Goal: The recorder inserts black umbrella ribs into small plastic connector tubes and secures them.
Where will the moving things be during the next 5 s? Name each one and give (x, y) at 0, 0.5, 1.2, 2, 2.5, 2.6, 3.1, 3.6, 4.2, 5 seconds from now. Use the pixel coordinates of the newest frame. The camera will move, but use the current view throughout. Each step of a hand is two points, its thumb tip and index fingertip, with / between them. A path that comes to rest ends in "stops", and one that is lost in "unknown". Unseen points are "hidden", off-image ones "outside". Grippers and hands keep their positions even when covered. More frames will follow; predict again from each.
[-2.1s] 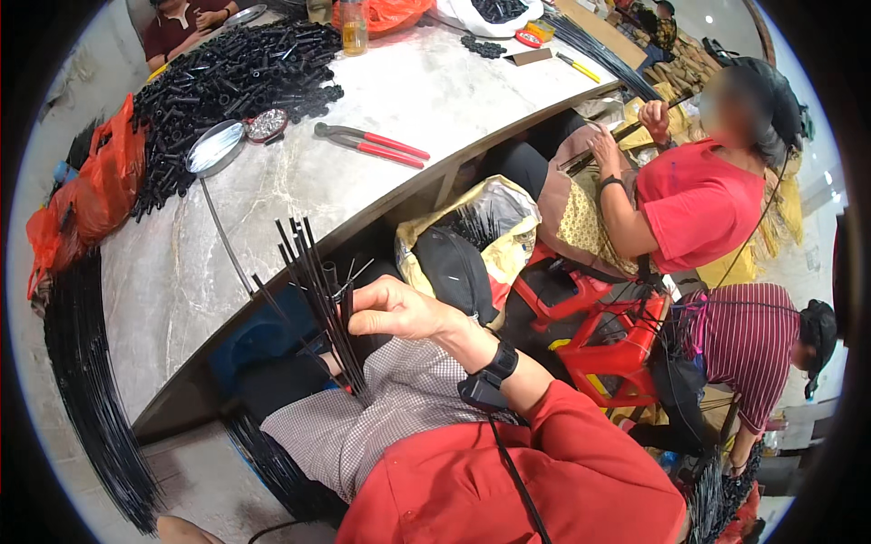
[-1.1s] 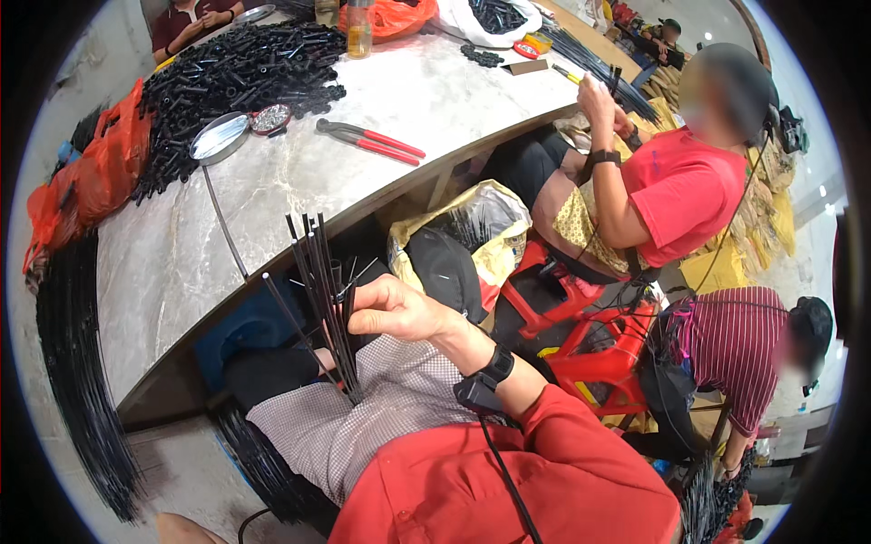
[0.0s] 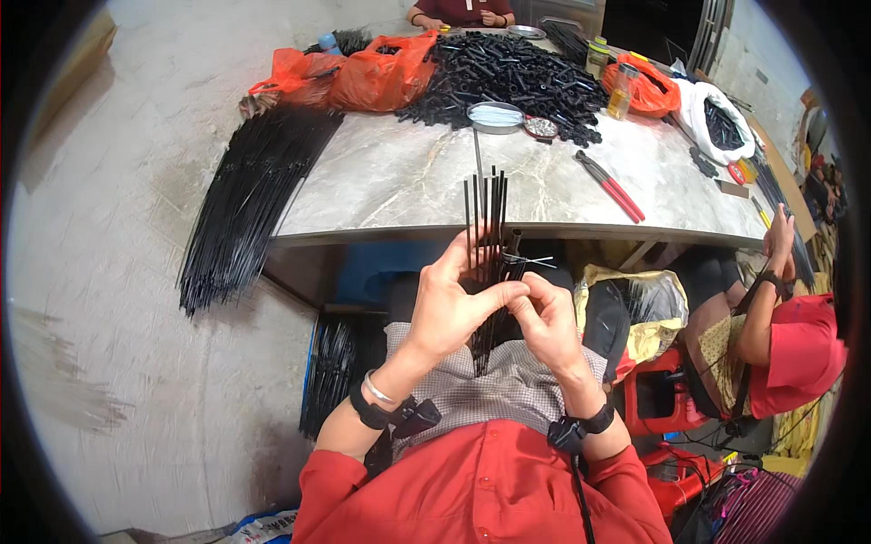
bundle of black umbrella ribs wired to a connector: (490, 261) (486, 258) (496, 248) (497, 238) (481, 222) (461, 236) (454, 231) (462, 236) (464, 241) (471, 242)
left hand: (518, 283)/(496, 230) (503, 270)/(508, 236) (518, 255)/(516, 224) (513, 246)/(515, 215) (497, 239)/(500, 209) (475, 247)/(475, 215) (474, 238)/(471, 208) (478, 248)/(480, 216) (480, 248)/(481, 218) (485, 249)/(489, 223)
right hand: (506, 293)/(509, 300) (505, 288)/(502, 282) (512, 274)/(508, 272) (519, 263)/(522, 252) (564, 324)/(554, 308) (547, 313)/(533, 288) (547, 301)/(532, 269) (513, 301)/(512, 271) (486, 263)/(486, 257) (492, 259)/(489, 258)

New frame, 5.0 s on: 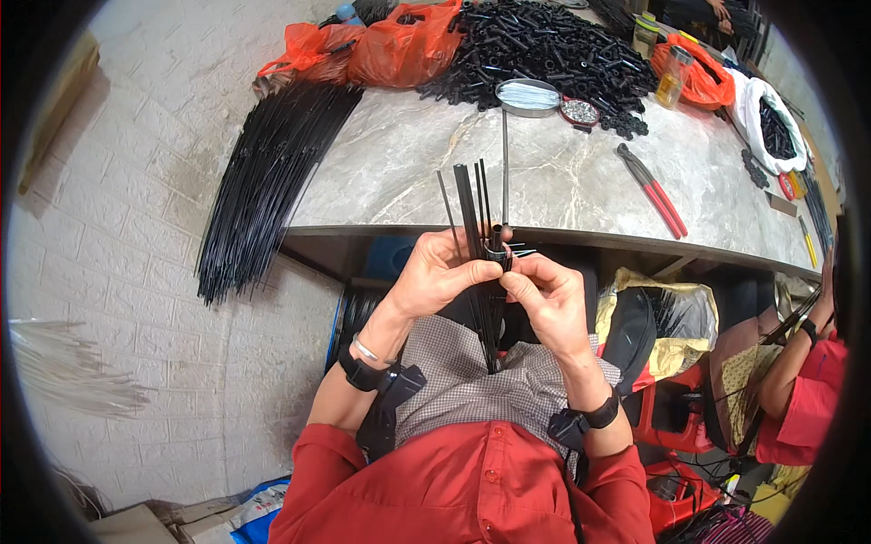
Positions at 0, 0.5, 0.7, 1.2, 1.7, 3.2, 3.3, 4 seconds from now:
bundle of black umbrella ribs wired to a connector: (483, 257) (494, 254) (495, 253) (502, 257) (500, 264) (501, 265) (504, 264) (515, 258)
left hand: (497, 269)/(505, 237) (513, 270)/(520, 231) (511, 260)/(509, 210) (512, 266)/(519, 222) (515, 274)/(522, 233) (510, 273)/(525, 229) (512, 270)/(526, 229) (534, 268)/(541, 229)
right hand: (505, 277)/(503, 274) (514, 277)/(513, 271) (515, 275)/(515, 271) (517, 273)/(516, 263) (515, 282)/(526, 271) (509, 286)/(498, 304) (511, 286)/(500, 304) (517, 306)/(507, 289)

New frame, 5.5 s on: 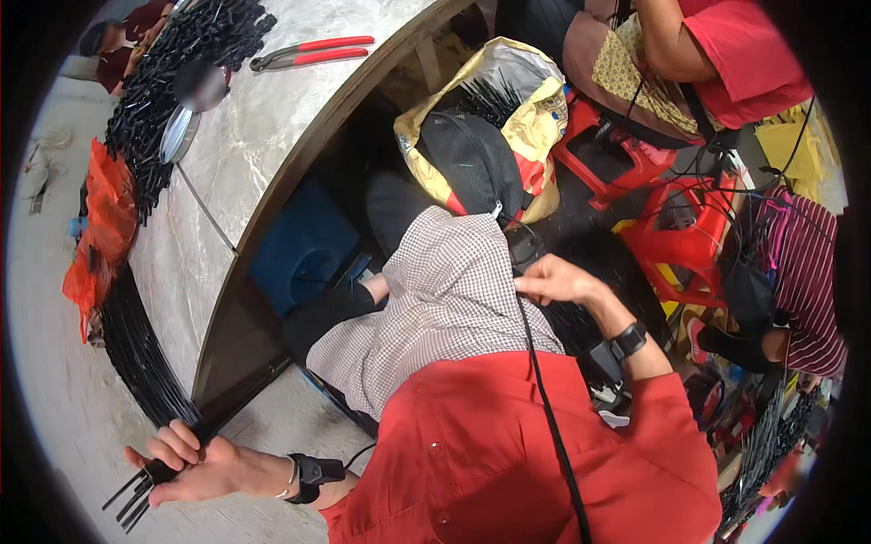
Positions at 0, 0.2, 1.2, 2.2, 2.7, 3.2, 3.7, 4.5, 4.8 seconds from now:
bundle of black umbrella ribs wired to a connector: (184, 449) (181, 426) hidden hidden (164, 317) (228, 364) (213, 406) (188, 414) (178, 416)
left hand: (152, 513)/(123, 443) (146, 486)/(124, 412) (137, 289)/(169, 277) (124, 267)/(169, 250) (129, 341)/(147, 266) (166, 392)/(174, 336) (178, 438)/(179, 379) (179, 431)/(190, 375) (174, 452)/(172, 374)
right hand: (518, 281)/(527, 290) (516, 300)/(524, 301) (467, 287)/(477, 280) (464, 188)/(490, 186) (356, 414)/(433, 347) (289, 529)/(295, 504) (267, 525)/(255, 501) outside (301, 191)/(292, 188)

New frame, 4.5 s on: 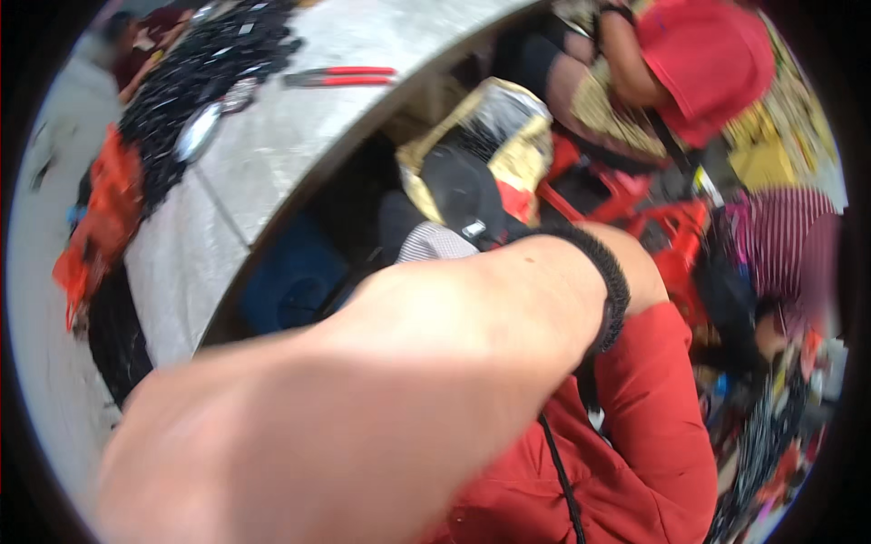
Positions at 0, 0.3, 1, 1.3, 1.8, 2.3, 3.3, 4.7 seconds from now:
bundle of black umbrella ribs wired to a connector: (197, 383) (186, 383) (208, 321) (214, 333) (197, 335) (212, 337) (207, 315) (257, 295)
red-handled pincers: (340, 76) (340, 76) (340, 76) (340, 76) (340, 76) (340, 76) (355, 94) (288, 242)
left hand: (183, 400)/(209, 342) (172, 422)/(189, 337) (183, 345)/(218, 292) (187, 357)/(221, 304) (165, 363)/(200, 304) (184, 361)/(222, 316) (182, 333)/(230, 299) (240, 333)/(264, 243)
right hand: (387, 480)/(366, 459) (353, 185)/(343, 182) (161, 449)/(143, 428) (167, 476)/(153, 452) (260, 522)/(203, 477) (336, 109)/(319, 100) (353, 100)/(350, 109) (284, 302)/(279, 263)

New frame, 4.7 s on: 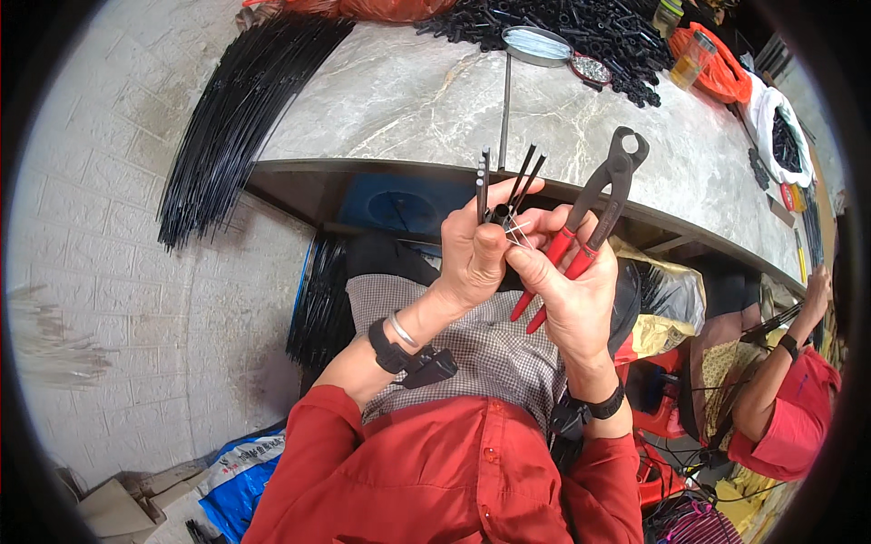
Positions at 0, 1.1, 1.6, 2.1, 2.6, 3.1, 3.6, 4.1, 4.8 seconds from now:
bundle of black umbrella ribs wired to a connector: (499, 218) (477, 201) (492, 220) (493, 222) (506, 236) (510, 229) (523, 225) (526, 203) (521, 188)
red-handled pincers: (585, 231) (567, 308) (553, 331) (560, 325) (559, 319) (565, 333) (568, 323) (581, 301) (572, 288)
left hand: (490, 241)/(529, 184) (458, 206)/(527, 181) (469, 234)/(538, 198) (471, 237)/(541, 208) (488, 257)/(545, 215) (490, 246)/(552, 214) (514, 239)/(563, 213) (520, 207)/(563, 201) (508, 186)/(555, 196)
right hand: (517, 252)/(544, 222) (574, 336)/(562, 283) (570, 353)/(530, 317) (576, 349)/(545, 329) (563, 349)/(568, 316) (597, 379)/(572, 378) (566, 363)/(568, 351) (593, 323)/(602, 287) (579, 314)/(584, 283)

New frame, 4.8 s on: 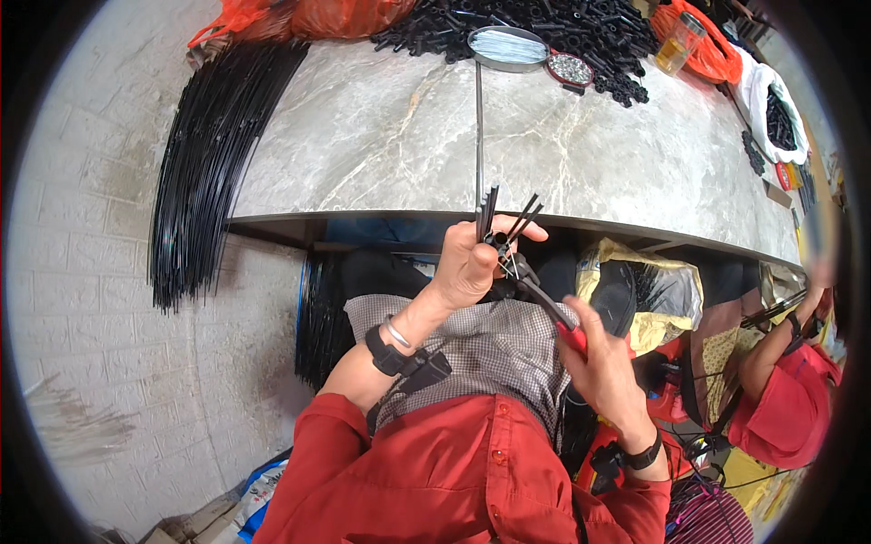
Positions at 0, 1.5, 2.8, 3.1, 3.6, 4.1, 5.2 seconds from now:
bundle of black umbrella ribs wired to a connector: (499, 243) (479, 247) (461, 241) (466, 242) (481, 252) (487, 228) (439, 236)
red-handled pincers: (561, 321) (543, 323) (532, 327) (540, 332) (542, 338) (537, 324) (558, 278)
left hand: (483, 260)/(538, 237) (458, 267)/(518, 240) (441, 257)/(498, 246) (444, 254)/(503, 246) (458, 271)/(502, 261) (467, 237)/(513, 248) (429, 253)/(480, 220)
right hand: (569, 347)/(572, 317) (550, 350)/(563, 329) (540, 353)/(546, 337) (556, 369)/(549, 374) (560, 370)/(555, 381) (548, 360)/(545, 364) (567, 314)/(575, 299)

